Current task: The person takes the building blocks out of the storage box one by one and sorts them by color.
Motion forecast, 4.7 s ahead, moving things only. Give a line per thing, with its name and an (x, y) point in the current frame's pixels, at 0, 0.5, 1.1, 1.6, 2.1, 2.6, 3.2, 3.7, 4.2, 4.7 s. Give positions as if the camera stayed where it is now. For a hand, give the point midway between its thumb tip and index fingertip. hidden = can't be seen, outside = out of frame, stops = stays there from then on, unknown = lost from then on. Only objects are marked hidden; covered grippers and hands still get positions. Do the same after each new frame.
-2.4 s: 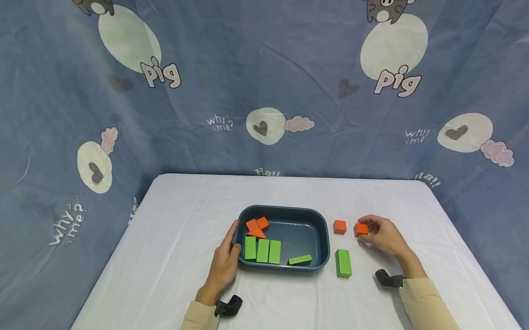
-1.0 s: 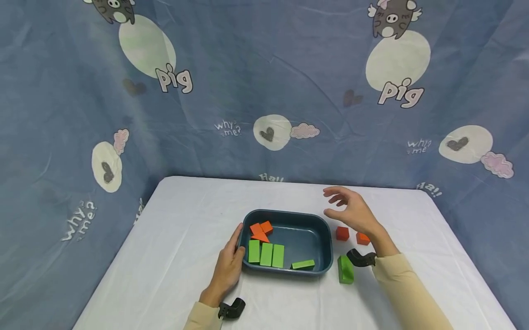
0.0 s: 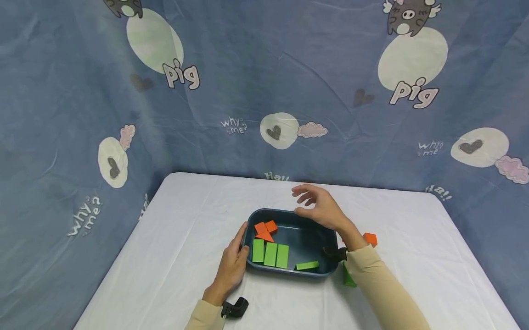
orange cube block: (271, 226) (271, 226) (271, 226) (271, 226) (271, 226) (273, 232) (275, 233) (276, 230) (287, 216) (309, 209)
right hand: (286, 201) (275, 207) (269, 216) (267, 220) (265, 225) (265, 229) (266, 233) (267, 231) (278, 219) (300, 211)

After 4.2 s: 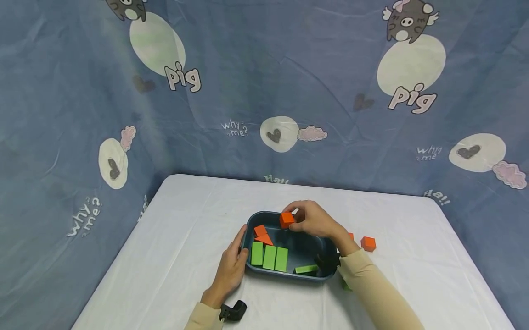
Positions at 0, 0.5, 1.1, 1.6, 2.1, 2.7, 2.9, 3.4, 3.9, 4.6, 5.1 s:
orange cube block: (287, 219) (309, 213) (342, 212) (372, 216) (383, 220) (392, 230) (394, 234) (392, 243) (391, 244) stops
right hand: (277, 221) (300, 214) (332, 213) (360, 218) (372, 221) (380, 231) (382, 234) (381, 243) (381, 246) (378, 231) (360, 218)

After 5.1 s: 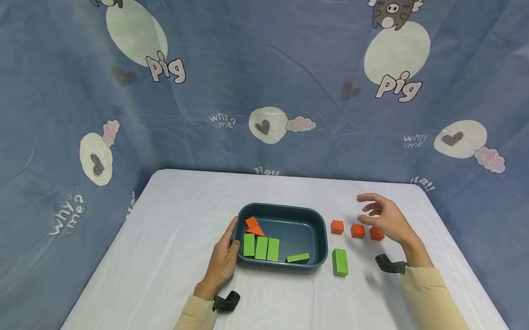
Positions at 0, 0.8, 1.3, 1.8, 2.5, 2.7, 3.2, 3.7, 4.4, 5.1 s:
green rectangular block: (273, 249) (273, 249) (273, 249) (273, 249) (273, 249) (273, 249) (273, 249) (276, 250) (277, 251) (284, 236)
right hand: (348, 208) (318, 197) (301, 199) (281, 206) (266, 226) (264, 233) (264, 242) (269, 246) (271, 254) (277, 238)

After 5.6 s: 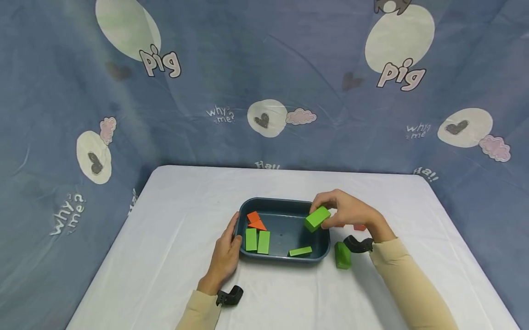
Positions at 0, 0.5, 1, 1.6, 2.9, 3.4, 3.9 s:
green rectangular block: (317, 219) (339, 221) (362, 227) (376, 237) (369, 246) stops
right hand: (309, 221) (329, 224) (350, 229) (363, 238) (357, 246) (361, 238) (350, 222)

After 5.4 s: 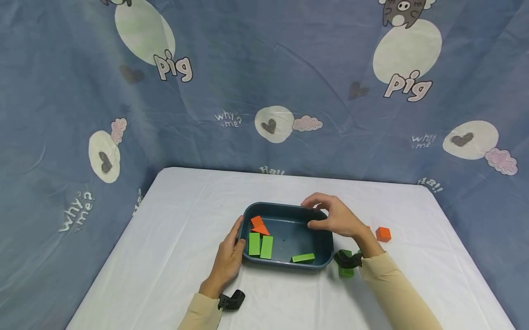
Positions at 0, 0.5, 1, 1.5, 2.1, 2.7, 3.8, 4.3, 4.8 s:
green rectangular block: (266, 247) (266, 247) (266, 247) (266, 247) (266, 247) (270, 248) (275, 233) (305, 219) (328, 220)
right hand: (297, 215) (278, 216) (268, 219) (261, 225) (258, 240) (263, 250) (265, 234) (295, 220) (319, 221)

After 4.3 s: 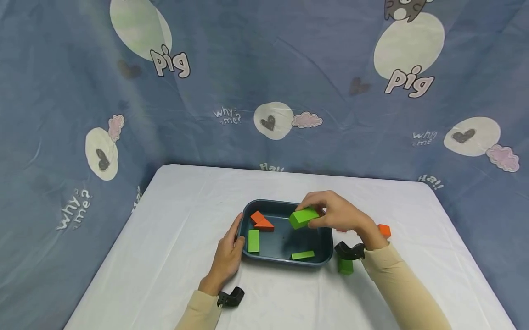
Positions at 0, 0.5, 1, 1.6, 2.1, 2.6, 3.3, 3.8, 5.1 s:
green rectangular block: (304, 217) (328, 218) (350, 229) (373, 247) (380, 265) (377, 273) stops
right hand: (294, 218) (318, 219) (339, 230) (360, 247) (368, 265) (364, 272) (363, 274) (364, 273) (342, 230)

